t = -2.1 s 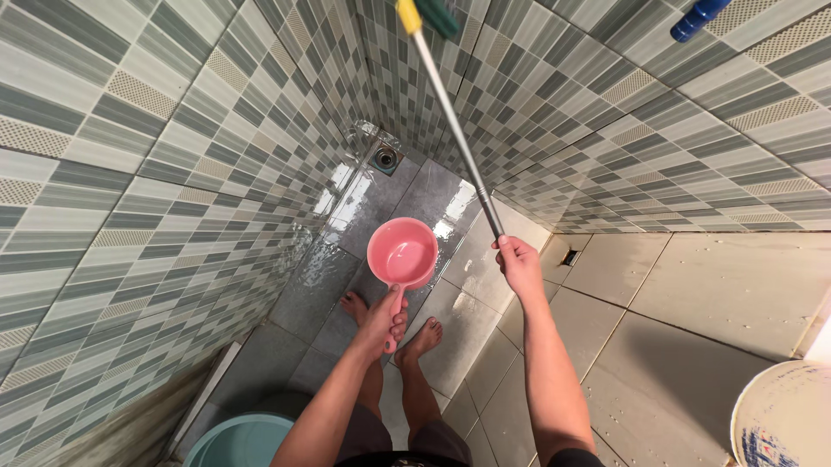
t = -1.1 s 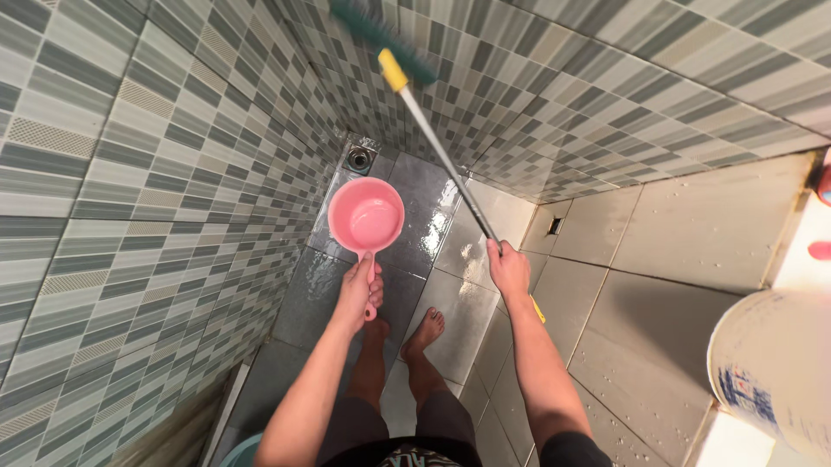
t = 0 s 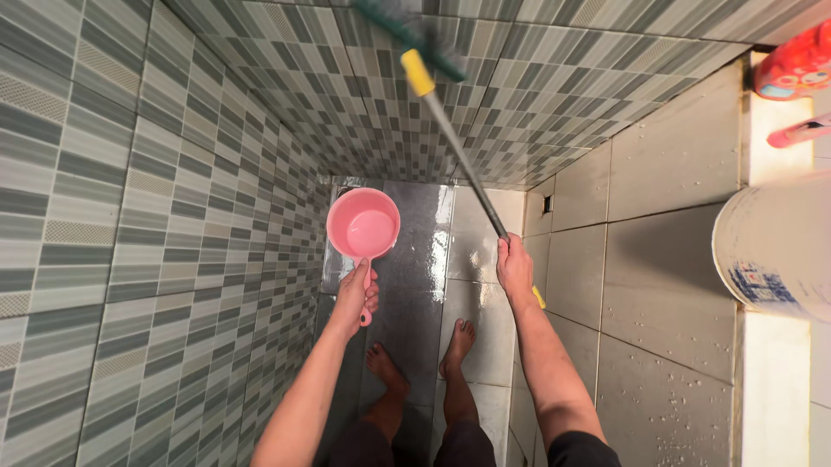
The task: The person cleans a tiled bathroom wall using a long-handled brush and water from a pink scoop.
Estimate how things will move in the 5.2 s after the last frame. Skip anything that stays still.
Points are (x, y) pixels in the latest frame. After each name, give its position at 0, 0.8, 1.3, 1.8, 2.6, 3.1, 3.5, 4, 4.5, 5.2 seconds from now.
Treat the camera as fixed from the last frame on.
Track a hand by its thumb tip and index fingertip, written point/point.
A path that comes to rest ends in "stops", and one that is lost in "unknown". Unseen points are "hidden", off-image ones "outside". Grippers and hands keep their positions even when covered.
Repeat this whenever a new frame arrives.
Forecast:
pink water scoop: (364, 231) (352, 222) (351, 227) (351, 228) (376, 227) (377, 223) (359, 224) (353, 222) (386, 198) (435, 188)
long-handled brush with green head: (467, 169) (496, 157) (421, 157) (471, 161) (566, 184) (521, 203) (473, 248) (485, 219) (488, 219) (503, 226)
left hand: (364, 259)/(372, 276) (348, 253)/(357, 270) (346, 259)/(354, 276) (345, 258)/(353, 277) (368, 256)/(374, 274) (368, 254)/(374, 272) (351, 251)/(356, 269) (346, 249)/(352, 268) (378, 223)/(381, 241) (425, 209)/(426, 228)
right hand: (502, 240)/(505, 236) (504, 246)/(502, 258) (454, 236)/(457, 247) (477, 244)/(476, 254) (513, 241)/(488, 251) (477, 258)/(452, 269) (462, 264)/(441, 266) (483, 226)/(473, 231) (487, 225)/(483, 235) (503, 229)/(505, 239)

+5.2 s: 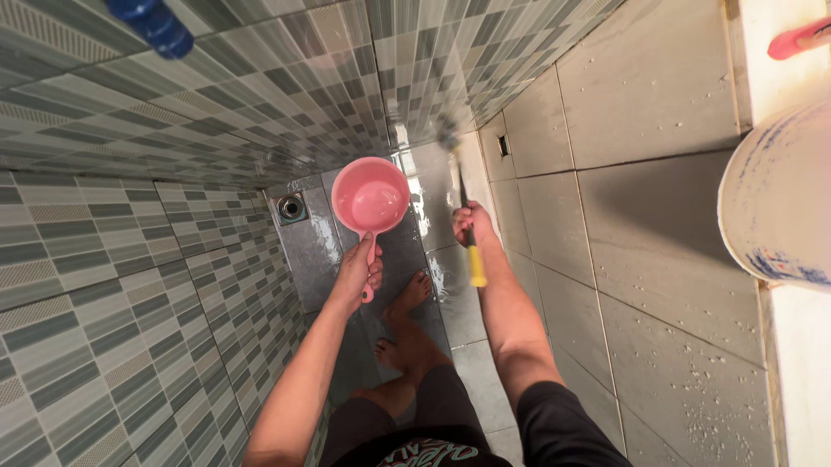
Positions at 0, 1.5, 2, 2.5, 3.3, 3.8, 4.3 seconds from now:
pink water scoop: (370, 204) (327, 248) (307, 295) (299, 322) (300, 333) (293, 339) (286, 323)
long-handled brush with green head: (464, 197) (441, 221) (430, 220) (397, 228) (362, 245) (349, 239) (328, 243)
left hand: (367, 235)/(377, 254) (328, 278)/(342, 295) (311, 327)/(328, 343) (303, 352)/(322, 365) (305, 363)/(324, 376) (299, 368)/(322, 378) (292, 352)/(315, 362)
right hand: (465, 199)/(471, 212) (445, 221)/(450, 237) (436, 214)/(443, 227) (400, 221)/(399, 238) (364, 236)/(374, 249) (354, 232)/(357, 242) (338, 238)/(331, 246)

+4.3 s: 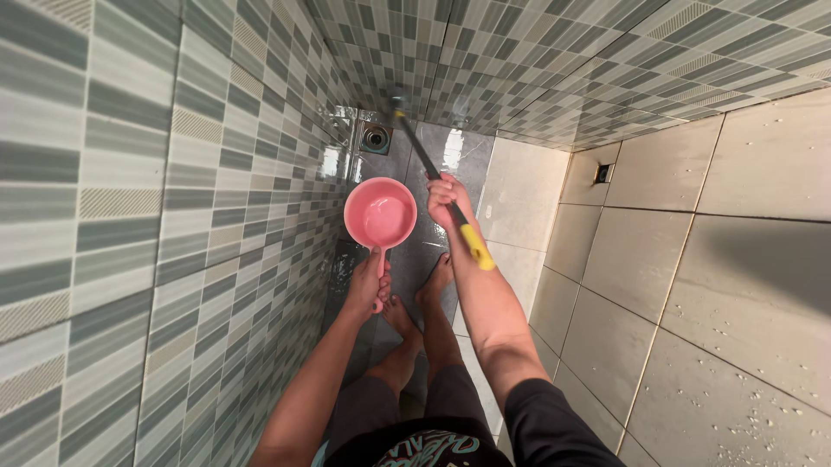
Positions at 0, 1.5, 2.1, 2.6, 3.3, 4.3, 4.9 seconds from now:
pink water scoop: (380, 221) (365, 206) (392, 195) (482, 194) (447, 219) (402, 227) (436, 221)
long-handled brush with green head: (434, 174) (409, 175) (452, 177) (568, 205) (541, 193) (598, 214) (685, 150)
left hand: (375, 248)/(387, 268) (356, 230)/(378, 246) (380, 220)/(400, 239) (461, 214)/(472, 239) (426, 244)/(442, 267) (386, 254)/(405, 274) (414, 249)/(431, 272)
right hand: (443, 175)/(438, 177) (414, 174)/(416, 186) (461, 178)/(464, 188) (568, 209)/(567, 222) (540, 194)/(539, 207) (515, 269)/(532, 253) (606, 218)/(585, 218)

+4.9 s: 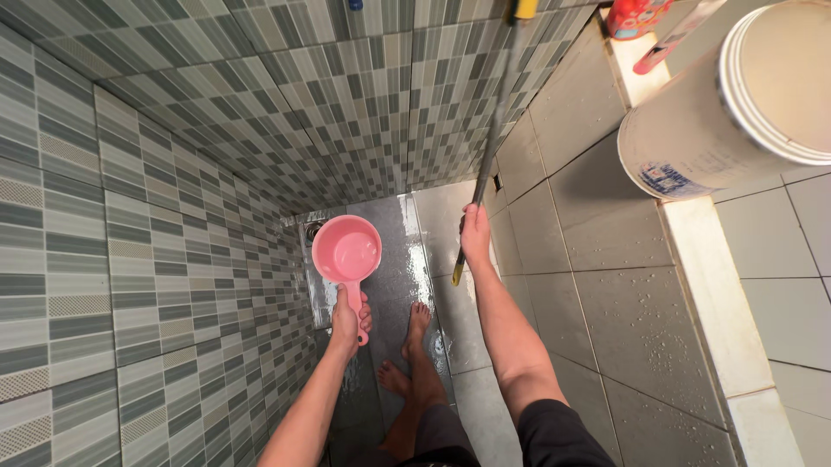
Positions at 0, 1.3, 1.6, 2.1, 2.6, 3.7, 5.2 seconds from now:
pink water scoop: (348, 257) (355, 242) (357, 243) (345, 254) (335, 254) (369, 242) (353, 248)
long-handled brush with green head: (493, 136) (461, 76) (465, 93) (387, 55) (341, 60) (490, 128) (399, 186)
left hand: (339, 285)/(363, 298) (347, 271)/(372, 285) (347, 274)/(373, 288) (338, 283)/(364, 296) (327, 284)/(355, 297) (358, 270)/(383, 287) (343, 279)/(367, 293)
right hand: (473, 203)/(463, 210) (454, 161)/(442, 176) (462, 190)/(452, 204) (410, 162)/(411, 179) (390, 163)/(392, 178) (473, 181)/(454, 201) (443, 250)/(445, 259)

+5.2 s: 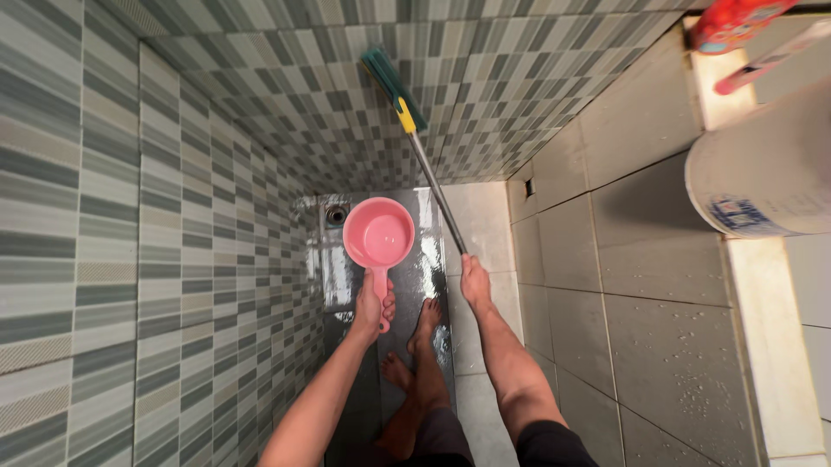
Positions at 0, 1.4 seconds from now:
pink water scoop: (379, 240) (347, 247)
long-handled brush with green head: (431, 182) (419, 206)
left hand: (366, 270)/(389, 288) (338, 276)/(364, 290)
right hand: (468, 253)/(468, 262) (448, 226)/(462, 235)

